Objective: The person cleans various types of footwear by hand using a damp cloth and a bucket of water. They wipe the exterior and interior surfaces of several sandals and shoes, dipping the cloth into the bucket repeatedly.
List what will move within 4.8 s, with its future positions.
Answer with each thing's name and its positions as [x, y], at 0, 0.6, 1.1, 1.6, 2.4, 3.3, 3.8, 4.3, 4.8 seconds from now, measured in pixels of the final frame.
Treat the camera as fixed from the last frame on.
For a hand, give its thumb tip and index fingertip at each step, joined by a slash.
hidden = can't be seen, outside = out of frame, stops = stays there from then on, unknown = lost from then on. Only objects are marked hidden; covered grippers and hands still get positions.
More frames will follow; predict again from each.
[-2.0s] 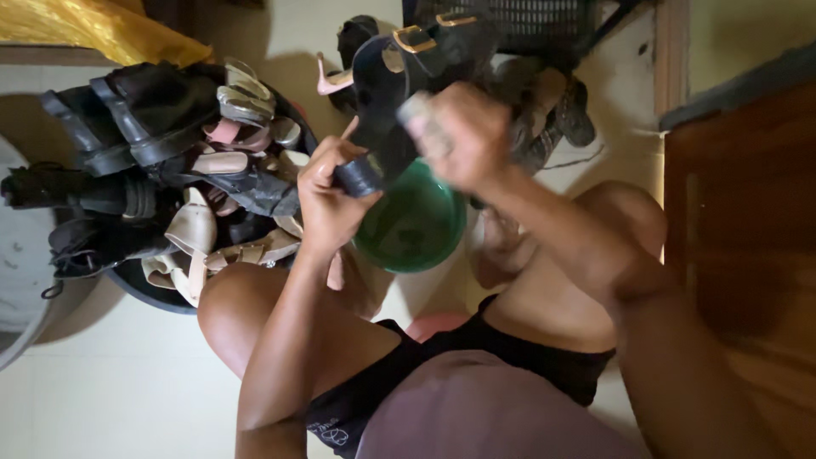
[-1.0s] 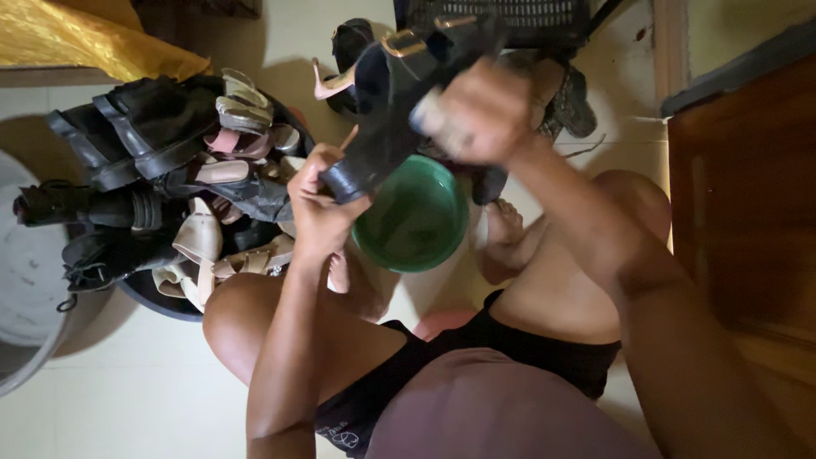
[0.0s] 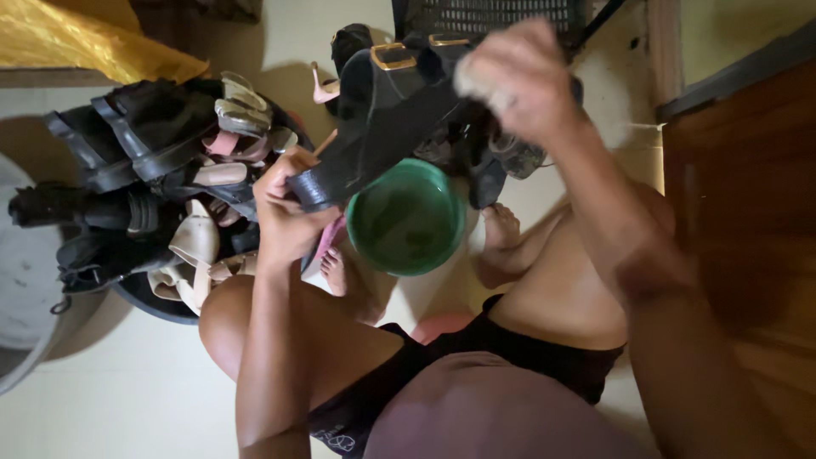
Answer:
black sandal with gold buckles: [389, 115] [390, 115] [414, 114] [397, 87] [377, 79] [373, 70] [390, 89] [386, 63] [337, 99]
pink and blue patterned cloth: [478, 84] [472, 87] [483, 66] [412, 150] [435, 133] [460, 127] [444, 114] [448, 109] [419, 114]
left hand: [342, 203]/[309, 184] [341, 201]/[313, 185] [377, 202]/[367, 196] [380, 189]/[367, 190] [377, 180]/[357, 187] [380, 179]/[355, 192] [386, 213]/[367, 207] [379, 178]/[368, 202] [253, 150]/[318, 98]
right hand: [477, 89]/[467, 66] [457, 85]/[453, 71] [472, 74]/[465, 39] [412, 146]/[406, 125] [430, 124]/[429, 97] [449, 110]/[467, 97] [439, 106]/[435, 82] [407, 119]/[446, 86] [400, 133]/[413, 98]

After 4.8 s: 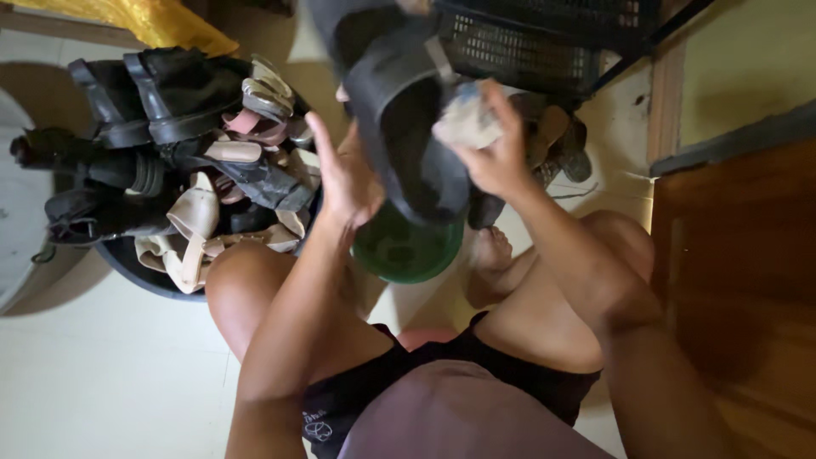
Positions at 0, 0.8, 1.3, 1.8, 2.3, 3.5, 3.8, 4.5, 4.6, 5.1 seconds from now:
black sandal with gold buckles: [395, 89] [394, 109] [359, 91] [397, 109] [384, 100] [399, 105] [358, 85] [354, 88] stops
pink and blue patterned cloth: [468, 119] [396, 106] [393, 164] [394, 96] [425, 221] [415, 86] [399, 148] [398, 157] [391, 168] [383, 177]
left hand: [309, 122]/[374, 86] [350, 125]/[407, 116] [307, 109]/[372, 98] [349, 127]/[396, 114] [332, 114]/[388, 123] [357, 115]/[404, 114] [316, 108]/[375, 107] [305, 109]/[357, 92] [293, 109]/[346, 88] [302, 108]/[338, 90]
right hand: [445, 134]/[465, 102] [413, 156]/[408, 137] [397, 190]/[391, 172] [403, 146]/[394, 103] [406, 143]/[401, 127] [421, 169]/[416, 144] [419, 206]/[392, 167] [402, 190]/[393, 171] [397, 198]/[387, 178] [373, 207]/[382, 159]

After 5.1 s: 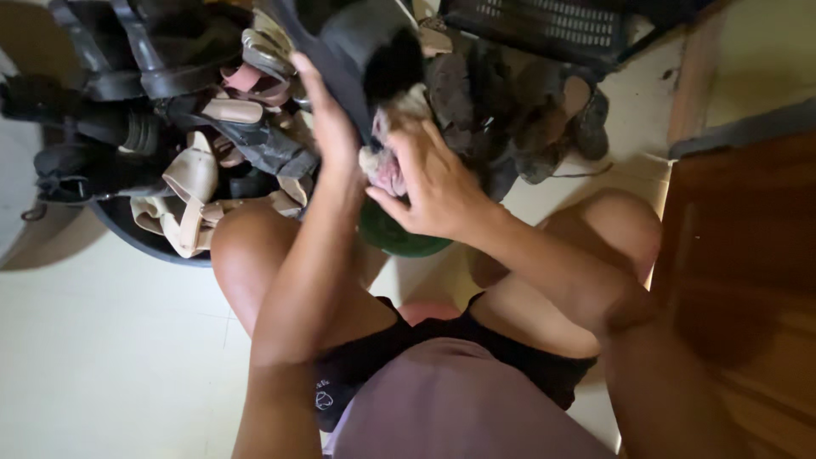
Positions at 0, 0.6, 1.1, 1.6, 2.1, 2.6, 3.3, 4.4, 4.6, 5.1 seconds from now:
black sandal with gold buckles: [357, 45] [357, 66] [397, 65] [385, 61] [413, 68] [415, 72] [385, 82] [404, 88] [400, 86] [419, 82]
pink and blue patterned cloth: [393, 147] [556, 65] [445, 101] [443, 148] [467, 94] [436, 129] [550, 91] [560, 95] [500, 105] [483, 133]
left hand: [305, 66]/[344, 50] [289, 67]/[352, 43] [333, 60]/[395, 54] [321, 59]/[380, 55] [404, 94]/[406, 72] [393, 106]/[416, 97] [326, 98]/[381, 95] [353, 89]/[413, 98] [344, 92]/[406, 91] [367, 90]/[438, 91]
right hand: [380, 179]/[393, 127] [613, 53]/[623, 17] [432, 128]/[426, 109] [452, 148]/[445, 131] [460, 82]/[478, 57] [442, 139]/[457, 109] [573, 116]/[557, 79] [576, 77]/[581, 37] [464, 137]/[508, 68] [460, 120]/[477, 121]

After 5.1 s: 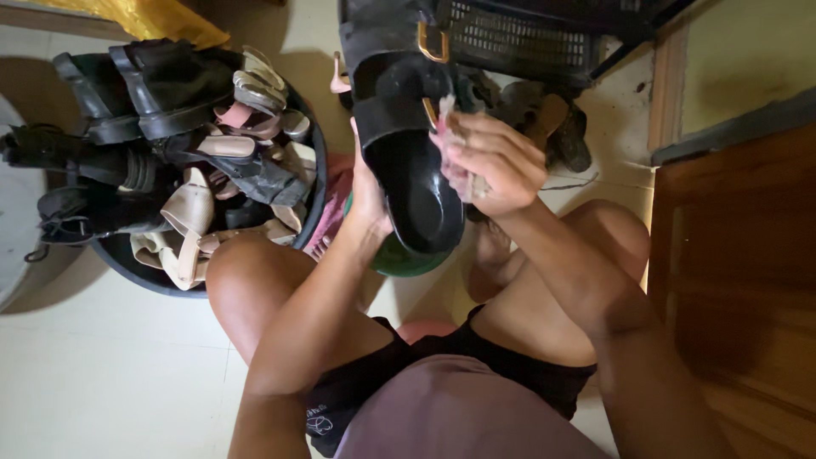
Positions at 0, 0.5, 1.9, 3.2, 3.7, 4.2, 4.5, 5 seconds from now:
black sandal with gold buckles: [402, 108] [439, 141] [450, 165] [449, 147] [453, 150] [462, 149] [439, 137] [425, 146]
pink and blue patterned cloth: [459, 153] [481, 123] [470, 113] [509, 137] [529, 112] [552, 89] [587, 82] [503, 83]
left hand: [353, 118]/[420, 116] [419, 155]/[421, 131] [441, 172]/[431, 135] [402, 154]/[423, 165] [402, 154]/[431, 162] [413, 164]/[435, 157] [383, 142]/[429, 149] [392, 136]/[429, 144]
right hand: [438, 142]/[452, 142] [466, 134]/[491, 93] [472, 104]/[475, 106] [520, 125]/[511, 122] [538, 77]/[539, 71] [563, 44]/[551, 35] [624, 47]/[615, 31] [493, 87]/[503, 50]

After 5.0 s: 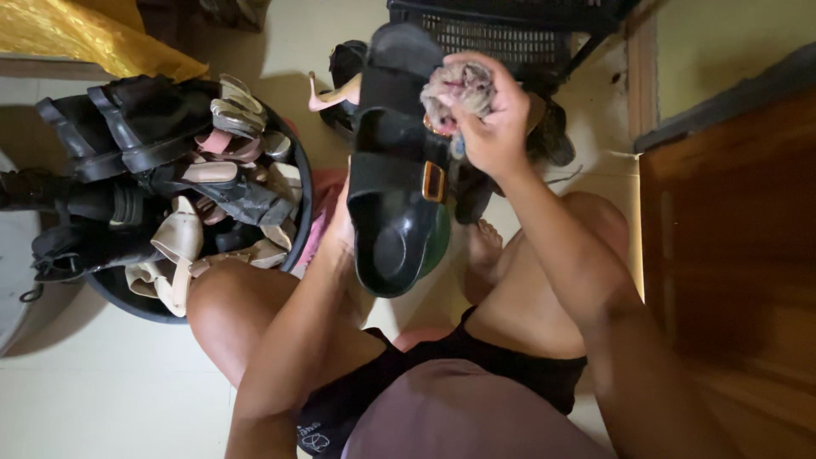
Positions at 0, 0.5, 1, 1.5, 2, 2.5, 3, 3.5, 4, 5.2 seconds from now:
black sandal with gold buckles: [398, 159] [374, 146] [377, 148] [389, 157] [372, 154] [399, 176] [417, 187] [427, 199] [425, 207] [419, 196]
pink and blue patterned cloth: [459, 93] [525, 64] [443, 101] [513, 83] [481, 112] [483, 89] [411, 105] [434, 107] [442, 129] [512, 76]
left hand: [364, 153]/[401, 157] [358, 170]/[412, 171] [367, 169]/[412, 171] [382, 175]/[421, 184] [352, 169]/[399, 170] [340, 157]/[405, 161] [400, 189]/[405, 186] [406, 197]/[409, 191] [413, 200]/[419, 200] [389, 188]/[412, 193]
right hand: [450, 98]/[454, 62] [517, 79]/[558, 32] [433, 100]/[447, 87] [503, 75]/[525, 53] [468, 124]/[479, 100] [492, 80]/[482, 63] [432, 126]/[414, 103] [430, 103]/[444, 98] [427, 127]/[435, 106] [503, 47]/[521, 38]

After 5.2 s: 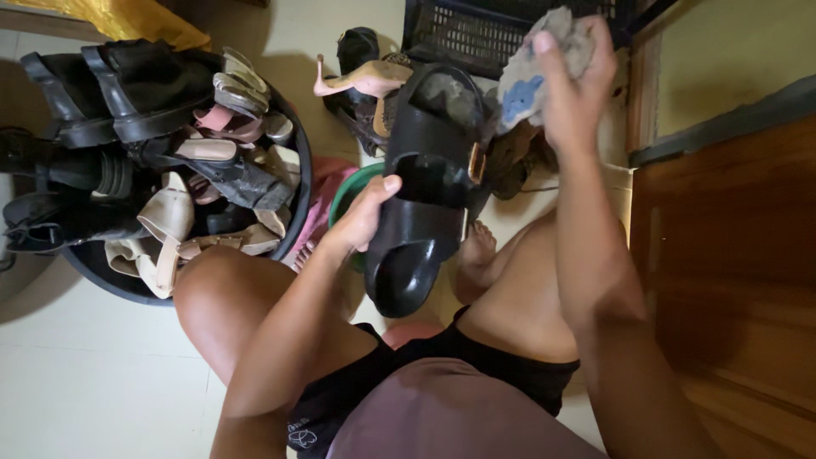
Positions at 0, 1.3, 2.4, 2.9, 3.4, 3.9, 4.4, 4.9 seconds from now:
black sandal with gold buckles: [427, 189] [424, 180] [374, 133] [359, 115] [402, 146] [337, 110] [355, 109] [366, 115]
pink and blue patterned cloth: [538, 74] [455, 93] [515, 141] [384, 182] [387, 91] [379, 184] [390, 205] [386, 131]
left hand: [399, 178]/[419, 185] [401, 188]/[411, 186] [316, 120]/[387, 115] [319, 128]/[382, 128] [397, 157]/[401, 151] [313, 118]/[353, 108] [333, 133]/[353, 117] [349, 138]/[357, 124]
right hand: [533, 44]/[552, 36] [472, 117]/[462, 94] [528, 97]/[509, 89] [396, 208]/[382, 186] [379, 141]/[376, 113] [386, 209]/[391, 203] [387, 213]/[399, 190] [388, 215]/[387, 189]

